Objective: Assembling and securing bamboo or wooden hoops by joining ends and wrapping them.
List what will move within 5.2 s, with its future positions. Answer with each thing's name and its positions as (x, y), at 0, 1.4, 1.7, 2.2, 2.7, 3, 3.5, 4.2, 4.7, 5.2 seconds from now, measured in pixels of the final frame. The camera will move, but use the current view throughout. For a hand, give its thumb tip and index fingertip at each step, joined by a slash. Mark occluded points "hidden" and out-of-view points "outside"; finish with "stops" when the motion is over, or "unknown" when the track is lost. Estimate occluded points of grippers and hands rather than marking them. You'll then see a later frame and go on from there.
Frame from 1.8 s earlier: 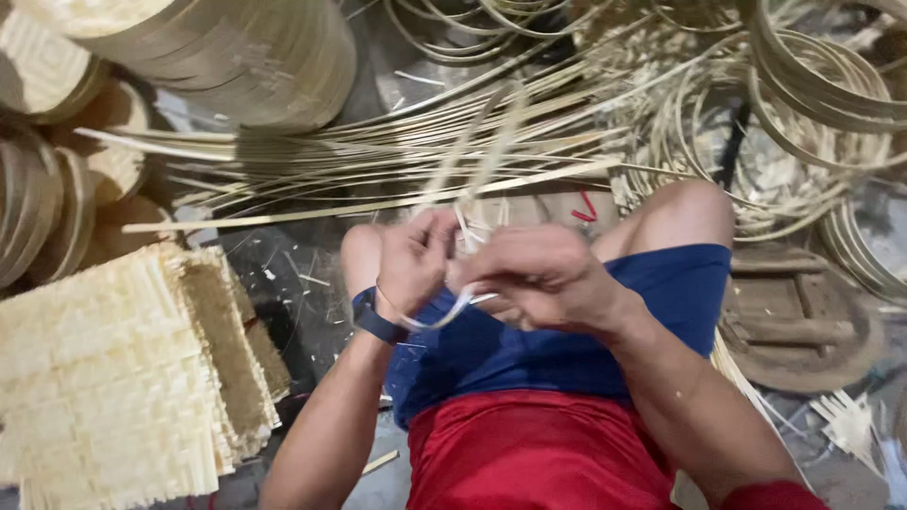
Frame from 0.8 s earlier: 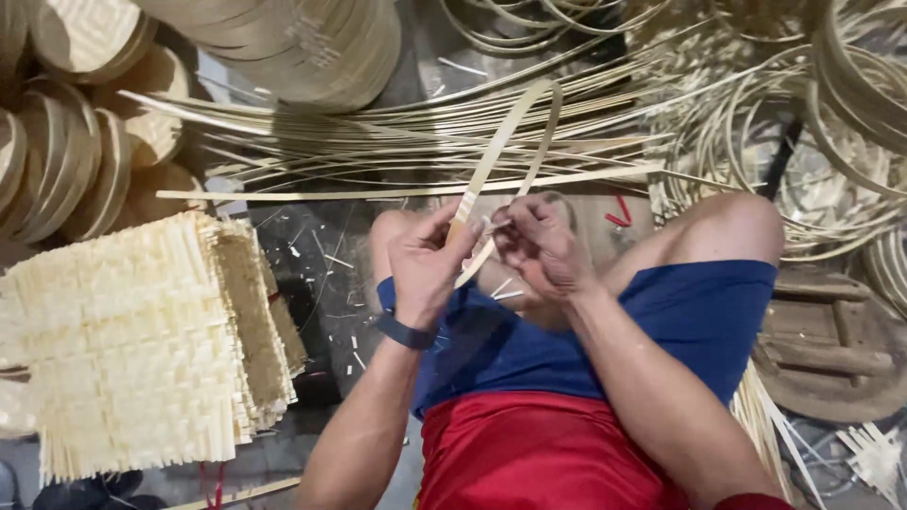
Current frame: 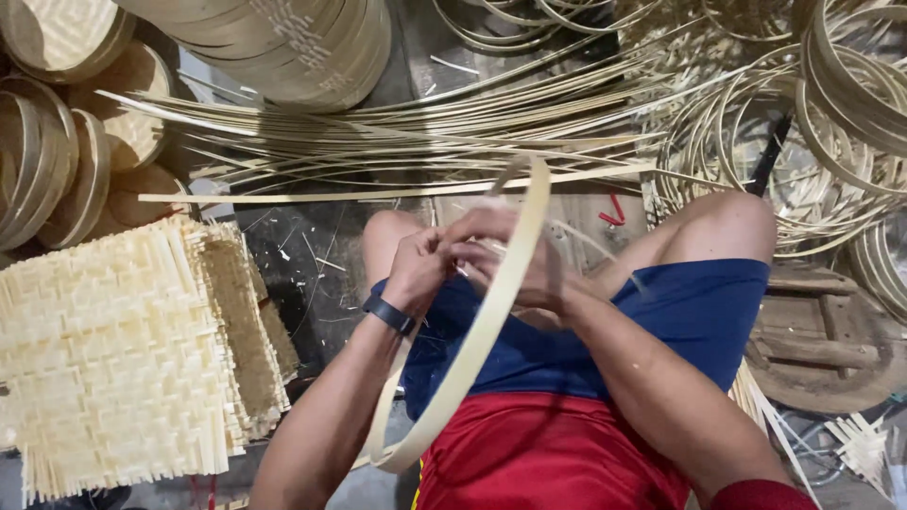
bamboo hoop: (461, 312) (526, 178) (561, 248) (550, 240) (392, 94) (565, 219) (568, 288) (551, 215) (803, 161) outside
thin pale binding strip: (581, 238) (460, 125) (568, 318) (520, 295) hidden hidden hidden hidden hidden hidden
left hand: (457, 241)/(464, 242) (459, 174)/(460, 161) (513, 238)/(524, 215) (507, 202)/(513, 189) (459, 219)/(464, 208) (466, 155)/(480, 148) (470, 155)/(496, 234) (420, 154)/(425, 189) (454, 168)/(469, 185) (467, 172)/(474, 183)
right hand: (455, 260)/(446, 246) (734, 196)/(671, 201) (537, 256)/(518, 276) (514, 384)/(549, 411) (824, 292)/(821, 294) (621, 229)/(687, 131) (490, 232)/(527, 208) (696, 129)/(671, 170) (835, 181)/(816, 180) (831, 245)/(795, 242)

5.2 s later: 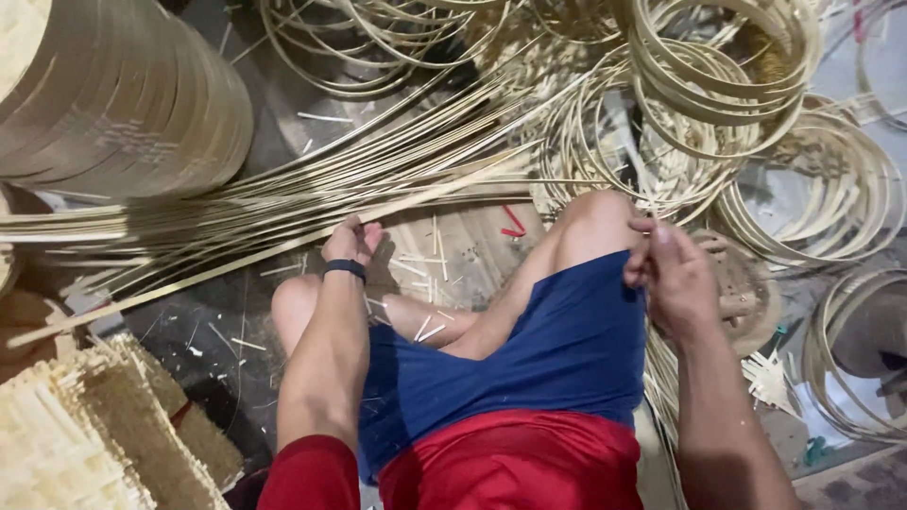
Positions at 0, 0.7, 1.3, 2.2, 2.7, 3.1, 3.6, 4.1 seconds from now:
flat bamboo hoop strip: (281, 248) (281, 248) (298, 249) (408, 323) (351, 403) (390, 409) (431, 416) (441, 416)
left hand: (350, 212)/(361, 219) (347, 231)/(359, 224) (348, 232)/(347, 235) outside (286, 298)/(311, 299) (398, 317)/(406, 332) (423, 331)/(432, 335) (443, 335)/(457, 348)
right hand: (664, 225)/(637, 228) (558, 254)/(559, 247) (562, 239)/(571, 230) (779, 146)/(771, 144) (464, 293)/(413, 307) (477, 313)/(420, 326) (490, 325)/(447, 332) (505, 329)/(461, 335)

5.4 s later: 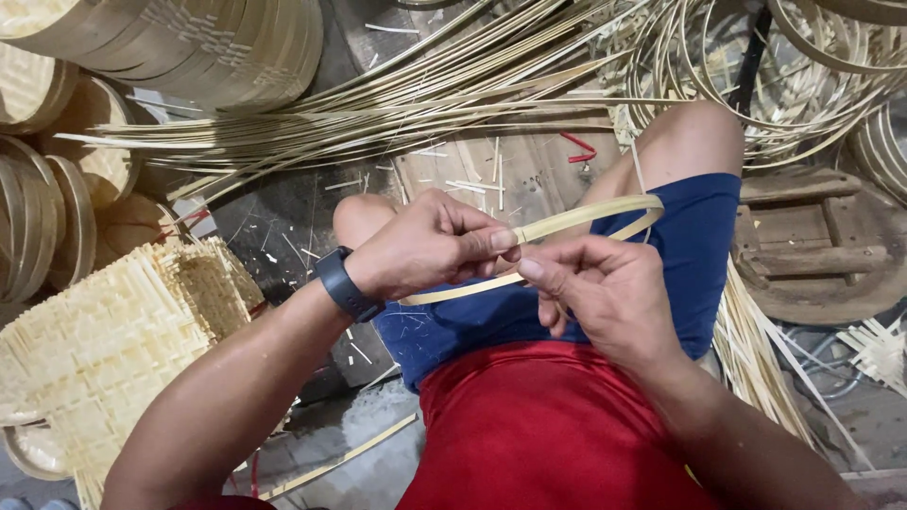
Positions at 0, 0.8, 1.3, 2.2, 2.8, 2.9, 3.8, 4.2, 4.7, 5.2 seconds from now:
flat bamboo hoop strip: (524, 251) (525, 248) (518, 244) (529, 245) (483, 208) (495, 179) (442, 140) (547, 212) (463, 147) (501, 127)
thin pale binding strip: (639, 177) (636, 187) (648, 202) (530, 32) (399, 201) (484, 235) (385, 269) (395, 285) (408, 305) (424, 239)
left hand: (511, 239)/(515, 258) (521, 246)/(516, 269) (511, 237)/(523, 248) (518, 251)/(515, 276) (481, 221)/(483, 246) (468, 211)/(479, 223) (456, 230)/(462, 194) (506, 253)/(521, 256) (476, 213)/(480, 192) (469, 233)/(482, 231)
right hand: (532, 266)/(528, 263) (537, 280)/(542, 264) (544, 228)/(572, 174) (547, 52)/(522, 90) (470, 198)/(469, 187) (511, 265)/(508, 270) (457, 278)/(449, 260) (445, 186)/(454, 206) (473, 275)/(466, 257) (466, 191)/(454, 188)

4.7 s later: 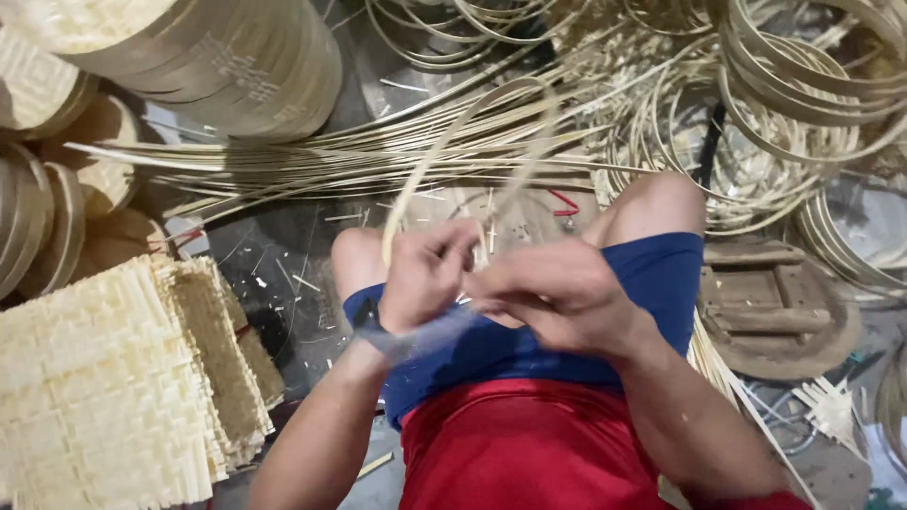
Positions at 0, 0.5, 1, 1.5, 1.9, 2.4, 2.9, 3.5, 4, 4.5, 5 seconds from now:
flat bamboo hoop strip: (473, 191) (508, 176) (458, 202) (445, 185) (466, 336) (366, 341) (382, 355) (493, 266) (500, 257) (420, 107) (515, 267)
thin pale binding strip: (425, 333) (436, 272) (443, 229) (429, 226) (418, 224) hidden hidden (486, 278) (484, 291) (543, 373) hidden
left hand: (483, 251)/(486, 232) (476, 270)/(487, 268) (413, 245)/(413, 215) (382, 266)/(368, 245) (417, 273)/(423, 279) (436, 255)/(443, 266) (434, 231)/(438, 264) (459, 237)/(464, 214) (463, 221)/(465, 206) (466, 232)/(471, 229) (418, 201)/(438, 198)
right hand: (486, 307)/(480, 290) (476, 231)/(464, 227) (469, 251)/(462, 258) (398, 263)/(382, 257) (425, 280)/(423, 277) (448, 249)/(455, 246) (447, 268)/(452, 262) (476, 238)/(472, 267) (495, 351)/(519, 380) (611, 365)/(619, 368) (436, 222)/(444, 140)

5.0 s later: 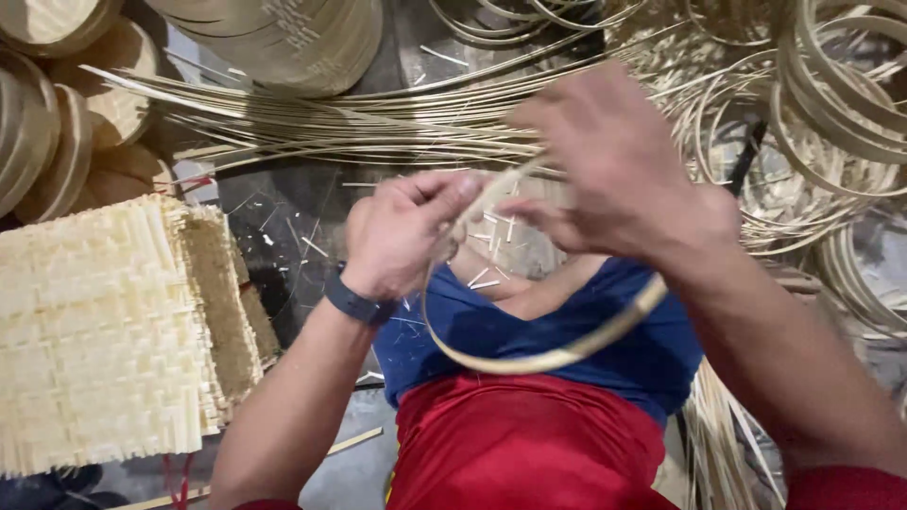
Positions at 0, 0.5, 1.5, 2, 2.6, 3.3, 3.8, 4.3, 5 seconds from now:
flat bamboo hoop strip: (553, 262) (555, 282) (513, 183) (653, 116) (890, 46) hidden hidden hidden hidden
flat bamboo hoop strip: hidden hidden hidden hidden (439, 159) (472, 195) (514, 280) (519, 264) (551, 282)
thin pale binding strip: hidden hidden (649, 65) hidden hidden hidden hidden (538, 276) (534, 316)
left hand: (466, 183)/(484, 182) (461, 137)/(464, 228) (378, 106)/(383, 142) (433, 129)/(444, 141) (465, 153)/(468, 160) (431, 177)/(435, 168) (177, 180)/(202, 176) (412, 198)/(424, 205) (570, 243)/(556, 267)
right hand: (494, 206)/(519, 122) (482, 225)/(538, 195) (664, 109)/(625, 145) (781, 168)/(749, 173) (720, 249)/(699, 242) (791, 191)/(757, 200) (905, 205)/outside (618, 226)/(564, 223) (618, 269)/(564, 256)

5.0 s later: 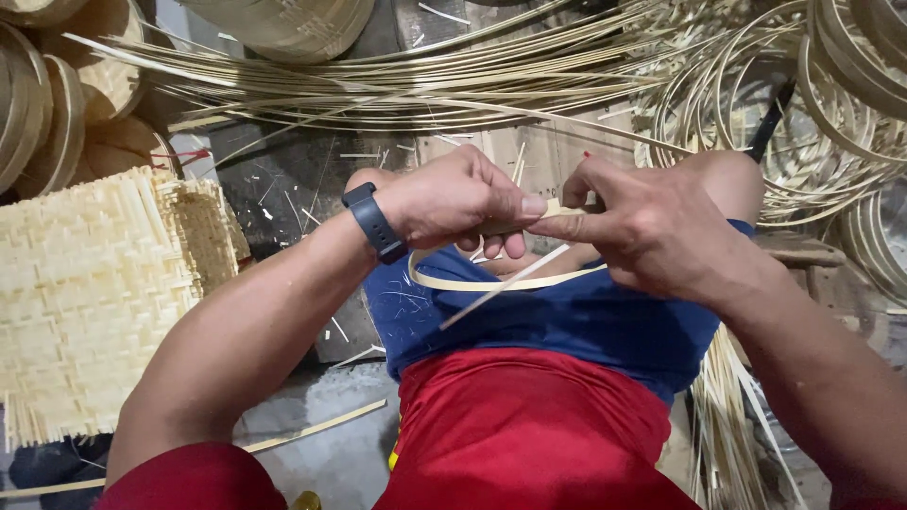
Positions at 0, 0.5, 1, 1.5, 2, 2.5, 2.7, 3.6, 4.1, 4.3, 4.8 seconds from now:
flat bamboo hoop strip: (524, 248) (546, 260) (569, 263) (568, 256) (569, 266) (571, 268) (562, 267) (566, 265) (569, 270) (569, 264) (550, 252)
thin pale binding strip: (507, 285) (608, 238) (669, 257) (587, 302) (538, 206) (558, 145) (600, 232) hidden hidden hidden (540, 277)
left hand: (540, 204)/(530, 232) (547, 223)/(543, 240) (558, 246)/(555, 266) (550, 235)/(549, 253) (556, 252)/(549, 275) (566, 249)/(562, 267) (544, 245)/(549, 261) (558, 247)/(563, 261) (564, 266)/(560, 288) (555, 262)/(564, 273) (525, 233)/(537, 235)
right hand: (599, 233)/(537, 219) (612, 235)/(605, 189) (676, 281)/(660, 279) (630, 352)/(614, 377) (543, 178)/(552, 201) (604, 230)/(604, 222) (608, 248)/(591, 247) (582, 256)/(583, 224) (554, 212)/(544, 216) (536, 164)/(526, 181) (541, 301)/(538, 291)

